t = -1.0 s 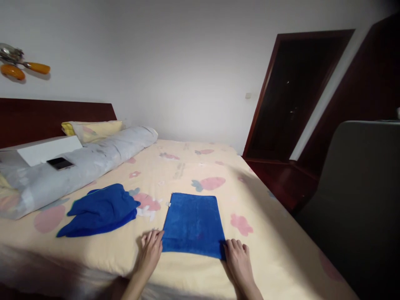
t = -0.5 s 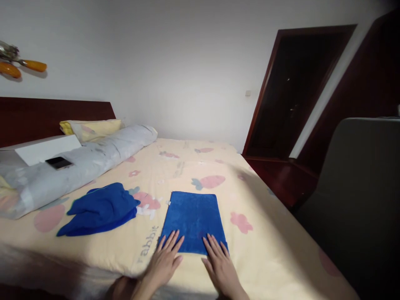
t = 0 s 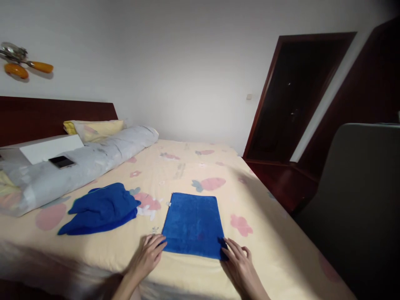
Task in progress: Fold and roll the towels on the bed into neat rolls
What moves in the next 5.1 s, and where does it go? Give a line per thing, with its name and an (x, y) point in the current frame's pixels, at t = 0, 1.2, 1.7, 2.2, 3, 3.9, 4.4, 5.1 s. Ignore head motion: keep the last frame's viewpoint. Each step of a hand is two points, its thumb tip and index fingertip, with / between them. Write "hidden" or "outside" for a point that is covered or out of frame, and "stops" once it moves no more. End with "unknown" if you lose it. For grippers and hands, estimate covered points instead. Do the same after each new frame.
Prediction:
blue towel with white tag: (194, 226) (193, 215) (194, 216) (193, 209) (193, 208) (193, 219) (193, 218) (193, 216)
left hand: (158, 249)/(169, 243) (188, 239)/(193, 223) (163, 231)/(174, 224) (168, 212)/(171, 208) (175, 221)/(181, 210) (164, 226)/(170, 221) (177, 222)/(185, 208) (169, 221)/(175, 211)
right hand: (226, 257)/(220, 249) (197, 238)/(195, 223) (220, 239)/(214, 228) (220, 218)/(218, 218) (211, 224)/(210, 212) (222, 233)/(218, 225) (210, 223)/(204, 211) (221, 226)/(218, 218)

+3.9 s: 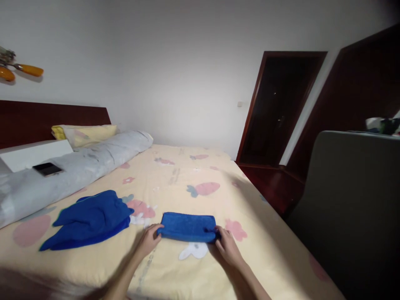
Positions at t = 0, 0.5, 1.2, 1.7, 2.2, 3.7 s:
blue towel with white tag: (188, 227) (189, 226) (189, 223) (188, 214) (188, 213) (224, 211)
left hand: (158, 235)/(165, 229) (172, 230)/(180, 215) (163, 230)/(170, 218) (166, 210)/(167, 205) (178, 220)/(182, 208) (198, 262)/(199, 240)
right hand: (218, 240)/(213, 232) (205, 230)/(199, 218) (216, 232)/(213, 224) (213, 213)/(212, 209) (199, 220)/(197, 208) (240, 191)/(231, 180)

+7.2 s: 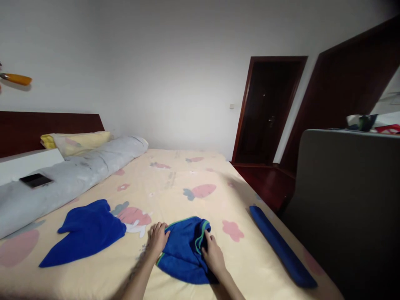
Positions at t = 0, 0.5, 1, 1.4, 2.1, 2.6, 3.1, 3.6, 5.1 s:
blue towel with green trim: (186, 249) (181, 249) (180, 252) (181, 252) (181, 254) (184, 249) (189, 207) (187, 245) (192, 248)
left hand: (167, 231)/(168, 228) (173, 229)/(174, 227) (182, 227)/(183, 229) (187, 236)/(180, 235) (190, 238)/(182, 237) (180, 223)/(175, 230) (153, 178)/(152, 184) (134, 276)/(133, 283) (152, 212)/(152, 206)
right hand: (204, 245)/(204, 229) (195, 242)/(188, 226) (186, 229)/(184, 230) (186, 230)/(187, 234) (187, 230)/(188, 236) (199, 225)/(199, 231) (235, 189)/(234, 191) (241, 274)/(242, 282) (220, 216)/(219, 219)

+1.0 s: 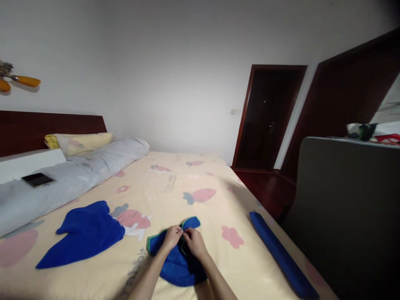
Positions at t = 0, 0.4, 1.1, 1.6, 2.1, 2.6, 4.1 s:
blue towel with green trim: (179, 257) (180, 258) (181, 259) (184, 253) (189, 211) (187, 252) (191, 255)
left hand: (182, 232)/(183, 234) (187, 242)/(179, 239) (189, 243)/(182, 241) (180, 227)/(174, 234) (155, 180)/(153, 187) (132, 281)/(131, 289) (151, 215)/(152, 210)
right hand: (186, 234)/(184, 235) (185, 235)/(186, 239) (187, 235)/(187, 241) (199, 230)/(199, 236) (236, 194)/(235, 196) (241, 283)/(243, 291) (220, 222)/(219, 224)

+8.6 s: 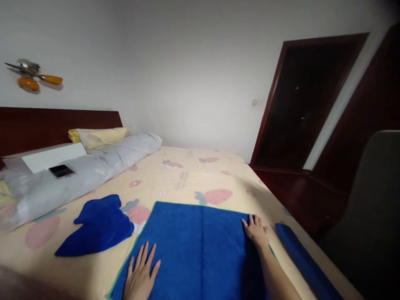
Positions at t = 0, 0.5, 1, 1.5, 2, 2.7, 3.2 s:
left hand: (158, 264)/(154, 245) (194, 279)/(198, 258) (157, 270)/(161, 247) (157, 246)/(157, 231) (195, 238)/(196, 225) (193, 226)/(196, 216) (163, 212)/(162, 205)
right hand: (243, 219)/(250, 214) (205, 280)/(207, 258) (249, 285)/(250, 264) (253, 265)/(258, 250) (197, 241)/(197, 228) (202, 227)/(200, 217) (247, 224)/(253, 218)

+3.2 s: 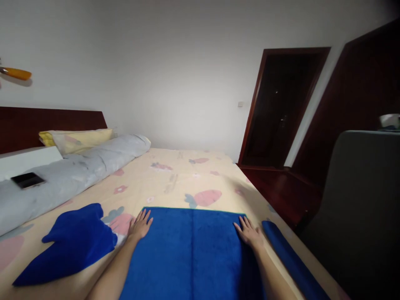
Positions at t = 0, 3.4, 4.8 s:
blue towel with green trim: (192, 257) (190, 249) (182, 214)
left hand: (151, 218)/(149, 210) (178, 181)/(177, 181) (132, 183)/(129, 183)
right hand: (235, 223)/(241, 216) (233, 282)/(226, 288) (234, 179)/(236, 186)

